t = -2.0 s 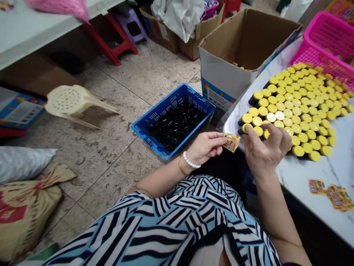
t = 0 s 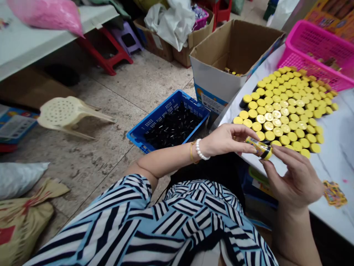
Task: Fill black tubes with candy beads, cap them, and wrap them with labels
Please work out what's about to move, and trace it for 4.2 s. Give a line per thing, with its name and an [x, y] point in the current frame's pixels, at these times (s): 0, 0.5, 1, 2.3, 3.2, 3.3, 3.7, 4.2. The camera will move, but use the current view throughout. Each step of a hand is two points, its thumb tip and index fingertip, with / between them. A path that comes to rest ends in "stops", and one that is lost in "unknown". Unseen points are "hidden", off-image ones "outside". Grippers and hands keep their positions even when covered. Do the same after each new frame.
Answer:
black tube with yellow cap: [260, 149] [275, 142] [274, 155] hidden hidden hidden hidden hidden
colorful yellow label sleeve: [257, 147] [272, 140] [271, 154] hidden hidden hidden hidden hidden
colorful yellow label sleeve: hidden hidden hidden hidden [266, 177] [259, 174] [261, 177] [252, 191]
left hand: [262, 154]/[261, 144] [282, 149]/[279, 140] [289, 148]/[275, 152] [225, 154]/[225, 157] [266, 174]/[258, 173] [258, 172]/[251, 170] [252, 177]/[247, 175] [249, 190]/[243, 183]

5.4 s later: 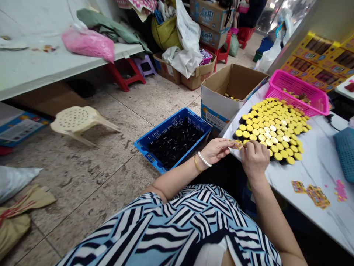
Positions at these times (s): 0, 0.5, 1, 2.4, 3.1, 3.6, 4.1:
colorful yellow label sleeve: [237, 145] [240, 146] [247, 149] [252, 165] [253, 164] [252, 167] hidden
black tube with yellow cap: hidden [252, 149] [256, 151] [254, 165] [254, 166] [252, 169] [309, 112]
left hand: [236, 143]/[236, 144] [240, 144]/[241, 145] [247, 145]/[247, 147] [257, 159]/[253, 162] [258, 156]/[253, 164] [258, 155]/[251, 166] [253, 163]/[251, 169]
right hand: [243, 148]/[244, 145] [258, 150]/[256, 144] [254, 154]/[262, 148] [259, 166]/[260, 166] [257, 168]/[261, 166] [254, 170]/[258, 166] [314, 110]/[315, 107]

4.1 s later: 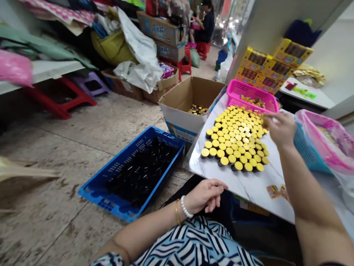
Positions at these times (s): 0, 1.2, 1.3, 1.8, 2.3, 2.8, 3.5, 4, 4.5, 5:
colorful yellow label sleeve: [273, 191] [249, 197] [239, 199] [215, 192] [188, 186] [187, 185] [200, 189] [202, 187] [204, 183] [205, 187]
black tube with yellow cap: hidden hidden hidden hidden hidden [204, 181] [210, 187] [215, 188] [221, 187] [219, 187]
left hand: [225, 188]/[227, 190] [239, 192]/[236, 194] [237, 196]/[235, 196] [212, 194]/[209, 189] [193, 182]/[191, 183] [191, 178]/[191, 179] [201, 186]/[201, 186] [203, 183]/[206, 187] [205, 180]/[206, 187] [206, 183]/[208, 187]
right hand: [267, 117]/[268, 113] [249, 202]/[250, 199] [236, 207]/[235, 205] [220, 190]/[220, 196] [206, 169]/[204, 161] [203, 186]/[206, 174] [207, 192]/[213, 182] [213, 190]/[217, 184] [220, 189]/[222, 183] [215, 190]/[221, 183]

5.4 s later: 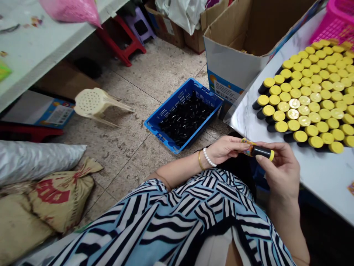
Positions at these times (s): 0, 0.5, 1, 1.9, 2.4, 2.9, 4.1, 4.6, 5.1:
colorful yellow label sleeve: [248, 148] [246, 146] [248, 149] [274, 145] outside outside outside outside outside
black tube with yellow cap: [263, 153] [258, 153] [261, 153] [284, 154] outside outside outside outside outside
left hand: [253, 147]/[252, 148] [246, 143]/[248, 144] [252, 148]/[252, 148] [295, 156]/[286, 147] outside outside outside outside outside
right hand: [256, 155]/[265, 148] [253, 154]/[260, 147] [257, 156]/[264, 150] [275, 162]/[306, 147] outside outside outside unknown

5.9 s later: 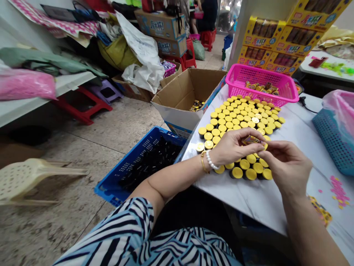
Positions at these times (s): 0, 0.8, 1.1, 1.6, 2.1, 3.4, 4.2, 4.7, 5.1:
colorful yellow label sleeve: [256, 143] [261, 149] [259, 142] [261, 143] [261, 149] hidden hidden hidden hidden
colorful yellow label sleeve: hidden hidden hidden hidden hidden hidden [257, 209] [241, 218] [227, 204]
colorful yellow label sleeve: hidden hidden hidden hidden hidden hidden hidden [248, 202] [285, 200]
left hand: [268, 148]/[264, 142] [267, 137]/[255, 150] [264, 134]/[257, 142] [267, 150]/[271, 138] [270, 142]/[262, 146] [280, 191]/[277, 188] [259, 217]/[250, 211] [237, 211]/[233, 201] [231, 201]/[223, 199]
right hand: [258, 154]/[267, 144] [268, 153]/[272, 141] [261, 155]/[270, 143] [270, 146]/[265, 139] [263, 155]/[268, 144] outside [262, 223]/[265, 216] [243, 211]/[240, 219] [280, 197]/[289, 200]

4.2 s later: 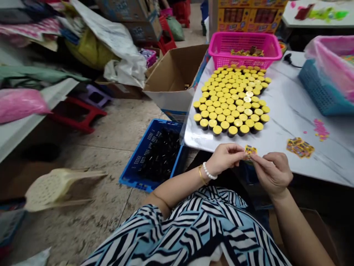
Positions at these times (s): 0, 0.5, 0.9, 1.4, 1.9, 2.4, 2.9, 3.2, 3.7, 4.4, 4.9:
colorful yellow label sleeve: [250, 151] [239, 161] [226, 152] [233, 157] [228, 157] [218, 155] [223, 154] [226, 157] [216, 160] [223, 158] [226, 157]
colorful yellow label sleeve: hidden [243, 150] [274, 144] [277, 142] stops
black tube with yellow cap: [258, 128] [258, 128] [258, 128] [258, 128] [258, 128] [258, 128] [258, 128] [258, 128] [265, 134] [248, 156] [237, 158]
left hand: [250, 152]/[246, 155] [233, 152]/[231, 151] [228, 147]/[223, 152] [220, 150]/[220, 154] [226, 158]/[221, 158] [215, 151]/[213, 153] [223, 155]/[221, 155] [224, 158]/[221, 158] [214, 159]/[209, 163] [220, 154]/[221, 156] [224, 153]/[227, 156]
right hand: [255, 161]/[256, 154] [239, 155]/[239, 163] [268, 142]/[277, 144] [237, 153]/[237, 163] [230, 158]/[230, 164] [221, 158]/[218, 162] [229, 157]/[226, 164] [228, 160]/[226, 164] [257, 132]/[262, 130] [253, 158]/[248, 149] [235, 162]/[240, 151]

